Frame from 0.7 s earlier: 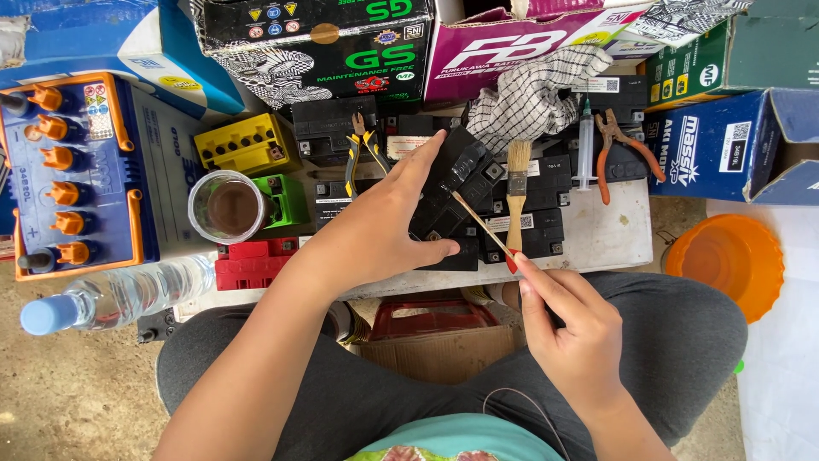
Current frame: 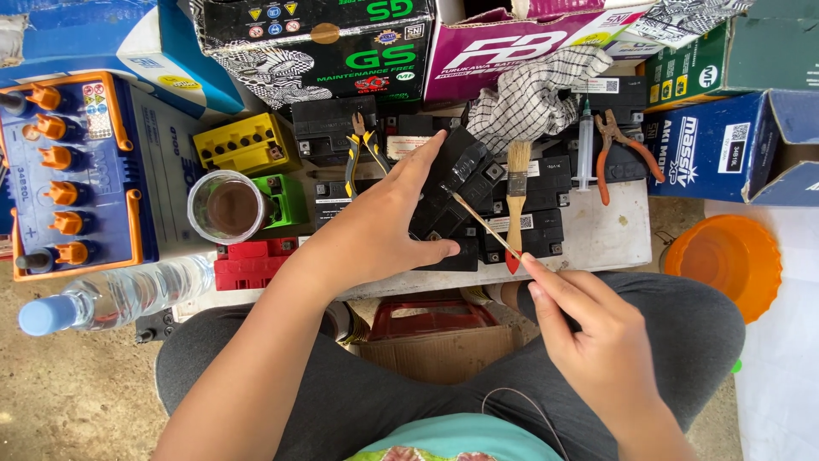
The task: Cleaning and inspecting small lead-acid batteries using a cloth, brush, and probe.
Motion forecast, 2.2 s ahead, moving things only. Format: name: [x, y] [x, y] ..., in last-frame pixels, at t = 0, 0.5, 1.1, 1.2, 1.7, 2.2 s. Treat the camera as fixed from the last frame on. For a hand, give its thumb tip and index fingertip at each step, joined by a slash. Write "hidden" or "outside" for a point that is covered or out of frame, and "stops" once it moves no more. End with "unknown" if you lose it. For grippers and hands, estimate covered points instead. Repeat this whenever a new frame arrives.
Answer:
right hand: [538, 290]/[529, 260] [535, 282]/[524, 255] [532, 280]/[522, 255] stops

